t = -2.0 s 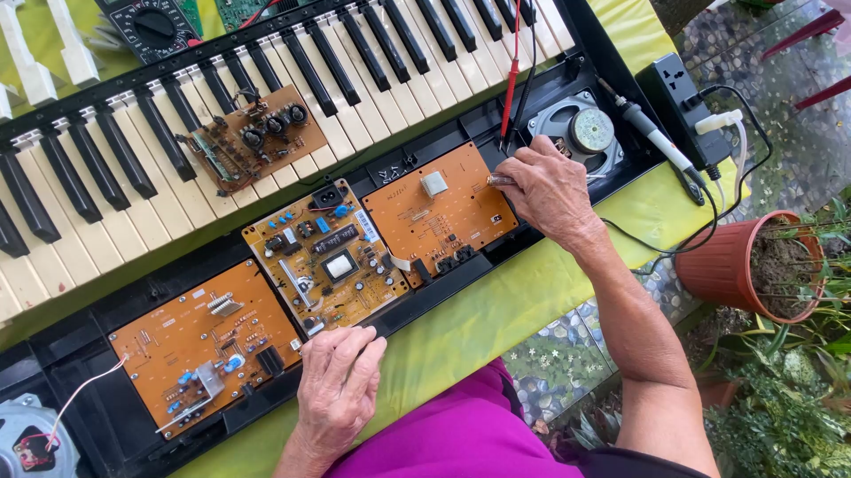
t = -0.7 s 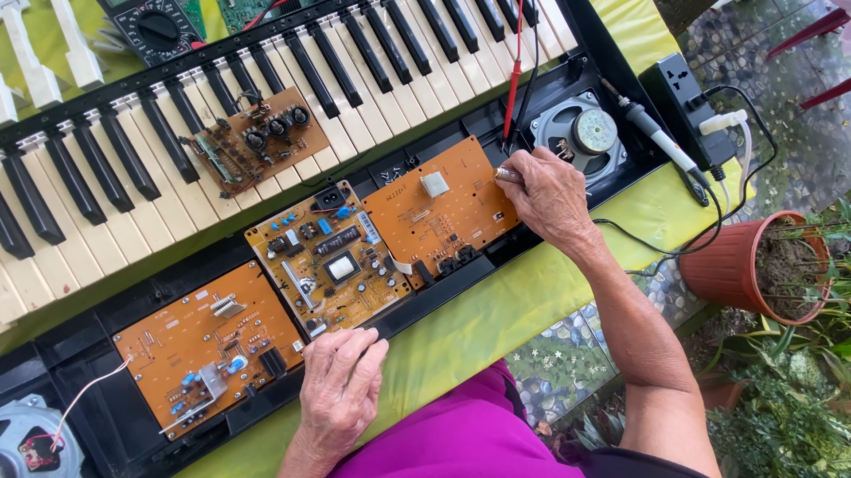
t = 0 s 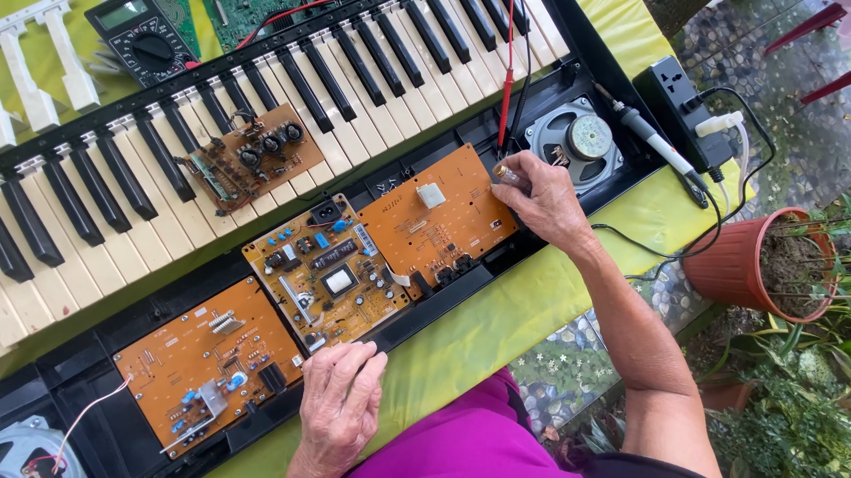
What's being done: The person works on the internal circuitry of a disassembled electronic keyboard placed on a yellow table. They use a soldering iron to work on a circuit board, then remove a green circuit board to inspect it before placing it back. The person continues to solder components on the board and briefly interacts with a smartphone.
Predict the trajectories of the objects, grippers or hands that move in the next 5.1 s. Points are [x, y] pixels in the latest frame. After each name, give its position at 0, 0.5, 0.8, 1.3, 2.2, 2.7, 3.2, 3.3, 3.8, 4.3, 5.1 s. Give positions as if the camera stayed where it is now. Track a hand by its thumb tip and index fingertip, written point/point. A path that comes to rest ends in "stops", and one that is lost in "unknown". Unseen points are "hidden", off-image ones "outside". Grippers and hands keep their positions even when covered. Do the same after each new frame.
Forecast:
clear-handled tester screwdriver: [511, 177] [504, 171] [501, 173] [499, 174] [490, 189] [494, 184] [482, 195] stops
left hand: [375, 374]/[379, 353] [376, 374]/[379, 354] [378, 374]/[380, 355] [371, 373]/[379, 359] [364, 374]/[376, 351] [388, 318]/[380, 287] [429, 310]/[410, 251] [434, 316]/[412, 255] [435, 315]/[414, 257] [417, 297]/[388, 259] [393, 299]/[389, 254]
right hand: [498, 188]/[501, 173] [485, 182]/[493, 191] [485, 182]/[499, 192] [486, 184]/[504, 181] [474, 185]/[503, 193] [482, 186]/[494, 179] [483, 189]/[493, 188] [483, 190]/[493, 189] [485, 184]/[496, 184] stops

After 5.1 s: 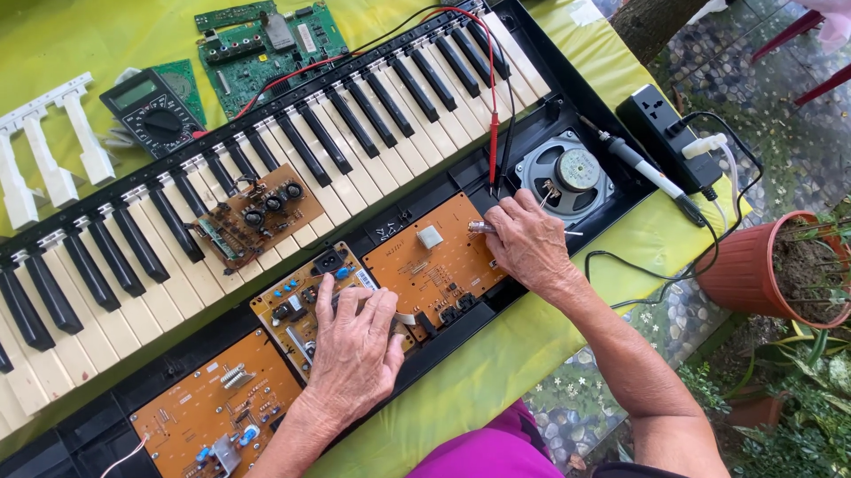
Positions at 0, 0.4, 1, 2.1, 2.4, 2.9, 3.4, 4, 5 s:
clear-handled tester screwdriver: [483, 227] [483, 229] [487, 225] [489, 226] [489, 226] [489, 227] [486, 228] [487, 225] [456, 278]
left hand: [401, 342]/[394, 299] [384, 338]/[395, 303] [420, 334]/[395, 305] [416, 337]/[407, 287] [417, 335]/[409, 287] [419, 332]/[411, 288] [419, 334]/[414, 287] [419, 332]/[402, 295] [416, 336]/[403, 293]
right hand: [483, 220]/[498, 223] [489, 223]/[496, 225] [485, 221]/[498, 224] [485, 220]/[501, 223] [492, 220]/[500, 221] [490, 219]/[501, 223] [490, 221]/[500, 223] [486, 217]/[496, 220] [434, 292]/[436, 279]

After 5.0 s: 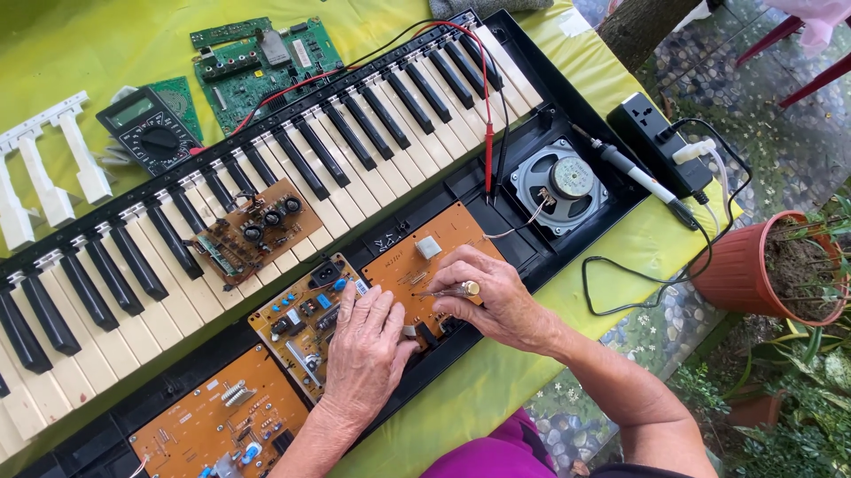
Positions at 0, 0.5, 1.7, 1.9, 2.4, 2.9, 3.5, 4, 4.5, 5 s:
clear-handled tester screwdriver: [452, 289] [451, 307] [455, 343] [449, 363] [440, 386] [489, 340] [560, 262] [550, 283] stops
right hand: [431, 303]/[433, 290] [423, 320]/[425, 307] [427, 362]/[435, 341] [417, 372]/[430, 354] [411, 374]/[432, 363] [447, 345]/[456, 336] [530, 258]/[543, 255] [521, 287]/[529, 283] [512, 288]/[522, 285] [511, 282]/[522, 283]

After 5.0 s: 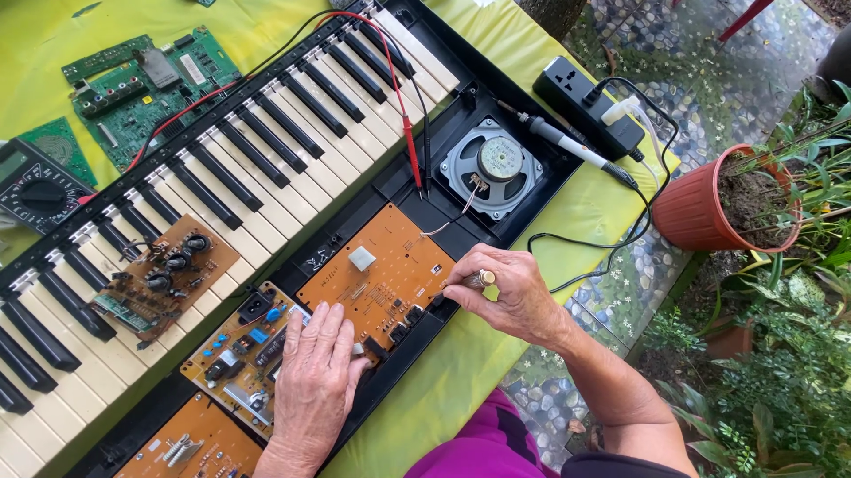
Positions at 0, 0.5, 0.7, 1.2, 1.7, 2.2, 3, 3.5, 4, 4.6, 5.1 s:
clear-handled tester screwdriver: [477, 279] [433, 296] [421, 300] [479, 276] [481, 271] [488, 263] [486, 256] [441, 233] [436, 224] [442, 332] [366, 428]
left hand: [364, 364]/[350, 322] [364, 363]/[350, 323] [364, 364]/[352, 324] [363, 361]/[352, 323] [364, 363]/[350, 322] [362, 362]/[350, 323] [363, 363]/[360, 320] [362, 364]/[359, 320] [363, 362]/[356, 320] [368, 361]/[350, 323] [260, 442]/[228, 413]
right hand: [442, 288]/[453, 286] [409, 301]/[425, 296] [401, 305]/[413, 299] [445, 278]/[455, 277] [449, 275]/[461, 275] [457, 261]/[468, 259] [453, 255]/[468, 258] [415, 235]/[421, 227] [409, 225]/[419, 223] [430, 334]/[437, 323] [392, 399]/[378, 409]

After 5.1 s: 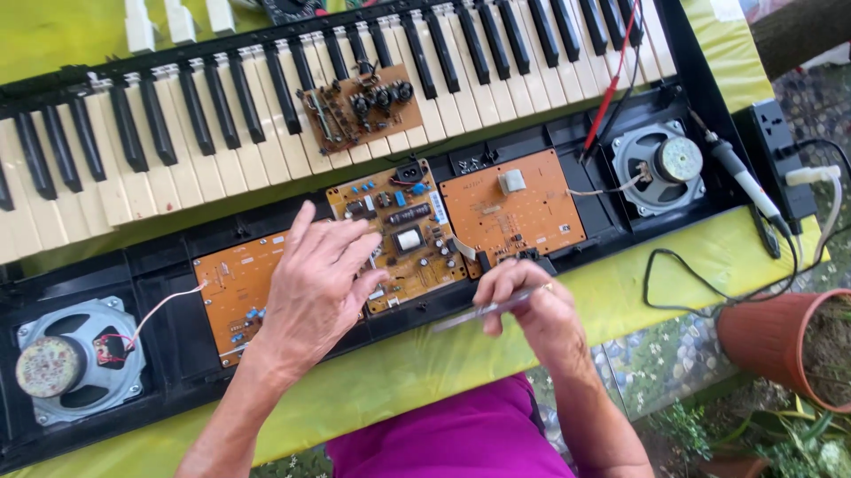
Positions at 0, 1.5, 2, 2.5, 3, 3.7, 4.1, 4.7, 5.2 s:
clear-handled tester screwdriver: [489, 308] [472, 340] [474, 340] [464, 353] [472, 349] [472, 349] [472, 344] stops
left hand: [391, 274]/[377, 237] [395, 186]/[394, 184] [312, 135]/[318, 133] [372, 191]/[365, 171] [382, 184]/[381, 181] [394, 182]/[385, 178] stops
right hand: [536, 292]/[500, 301] [464, 341]/[457, 352] [467, 341]/[460, 352] [453, 347]/[454, 358] [453, 349]/[455, 356] [451, 348]/[454, 356] [449, 343]/[454, 353] stops

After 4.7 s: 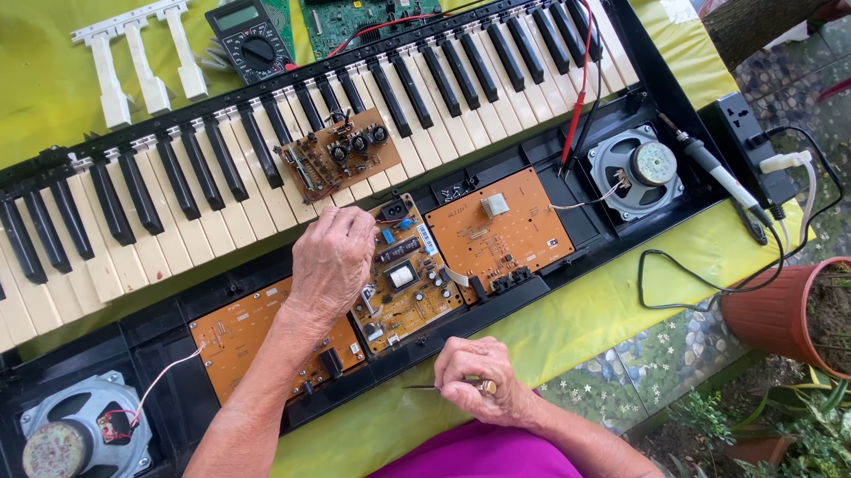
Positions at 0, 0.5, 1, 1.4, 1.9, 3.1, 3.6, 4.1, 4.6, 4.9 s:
clear-handled tester screwdriver: [465, 386] [466, 386] [464, 387] [466, 386] [463, 386] [469, 389] [468, 359] [466, 351] stops
left hand: [374, 227]/[367, 221] [375, 231]/[368, 227] [380, 237]/[368, 237] [364, 224]/[362, 225] [359, 230]/[359, 206] [368, 253]/[391, 220] [365, 243]/[382, 209] [401, 249]/[409, 213] [391, 230]/[399, 196] [390, 228]/[399, 196]
right hand: [443, 384]/[452, 390] [444, 385]/[451, 390] [441, 385]/[451, 391] [442, 383]/[450, 391] [437, 384]/[448, 391] [454, 401]/[463, 393] [473, 361]/[476, 360] [481, 300]/[484, 291] [452, 278]/[461, 272] [457, 278]/[459, 273]

